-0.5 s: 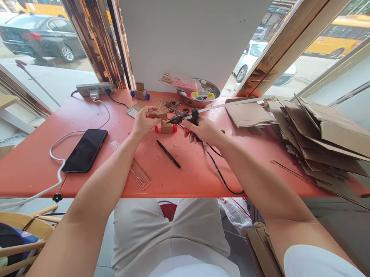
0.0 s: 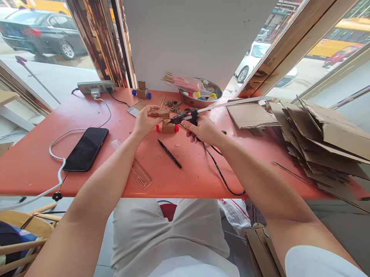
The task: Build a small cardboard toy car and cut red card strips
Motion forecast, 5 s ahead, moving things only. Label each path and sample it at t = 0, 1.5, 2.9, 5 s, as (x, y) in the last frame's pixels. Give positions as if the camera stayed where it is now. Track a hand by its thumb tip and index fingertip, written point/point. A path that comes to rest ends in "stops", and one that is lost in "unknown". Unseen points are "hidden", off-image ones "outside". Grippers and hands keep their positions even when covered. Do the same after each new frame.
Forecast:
black hot glue gun: (187, 118) (186, 123) (184, 131) (246, 145)
left hand: (162, 119)/(159, 110) (164, 121)/(162, 113) (164, 122)/(166, 115) (163, 123)/(165, 118)
right hand: (176, 122)/(187, 133) (177, 129)/(180, 133) (185, 134)/(188, 134) unknown

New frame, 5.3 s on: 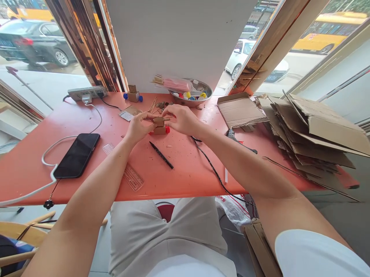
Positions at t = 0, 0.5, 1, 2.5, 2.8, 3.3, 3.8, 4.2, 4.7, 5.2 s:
black-handled scissors: (196, 128) (196, 128) (196, 128) (196, 128) (196, 128) (193, 129) (201, 121) (183, 133) (201, 119) (200, 125)
left hand: (155, 125)/(156, 120) (156, 125)/(157, 120) (154, 124)/(157, 114) (173, 123)/(152, 140) (142, 98)/(132, 117) (134, 93)/(122, 123) (121, 94)/(116, 112) (129, 119)/(121, 127) (134, 116)/(126, 124) (155, 163)/(159, 166)
right hand: (165, 123)/(160, 119) (161, 122)/(159, 122) (160, 123)/(158, 121) (216, 128)/(217, 128) (201, 128)/(198, 127) (201, 136)/(192, 130) (205, 130)/(199, 126) (191, 139)/(185, 139) (206, 128)/(200, 127) (205, 131)/(200, 130)

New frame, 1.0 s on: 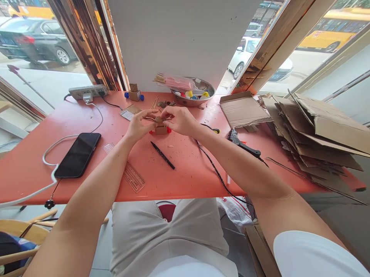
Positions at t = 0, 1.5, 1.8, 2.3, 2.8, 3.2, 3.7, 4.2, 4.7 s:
black-handled scissors: (198, 128) (198, 128) (198, 128) (195, 128) (203, 120) (185, 132) (203, 119) (202, 124) (201, 123)
left hand: (156, 123)/(158, 114) (175, 123)/(153, 140) (144, 97)/(133, 116) (136, 91)/(123, 122) (122, 93)/(117, 111) (130, 118)/(122, 127) (135, 115)/(127, 123) (156, 163)/(161, 166) (169, 156)/(168, 160)
right hand: (162, 122)/(159, 120) (219, 129)/(220, 128) (203, 128)/(201, 127) (203, 136)/(194, 130) (207, 130)/(201, 126) (193, 139)/(187, 139) (208, 128)/(202, 126) (207, 131)/(202, 130) (205, 124)/(202, 130)

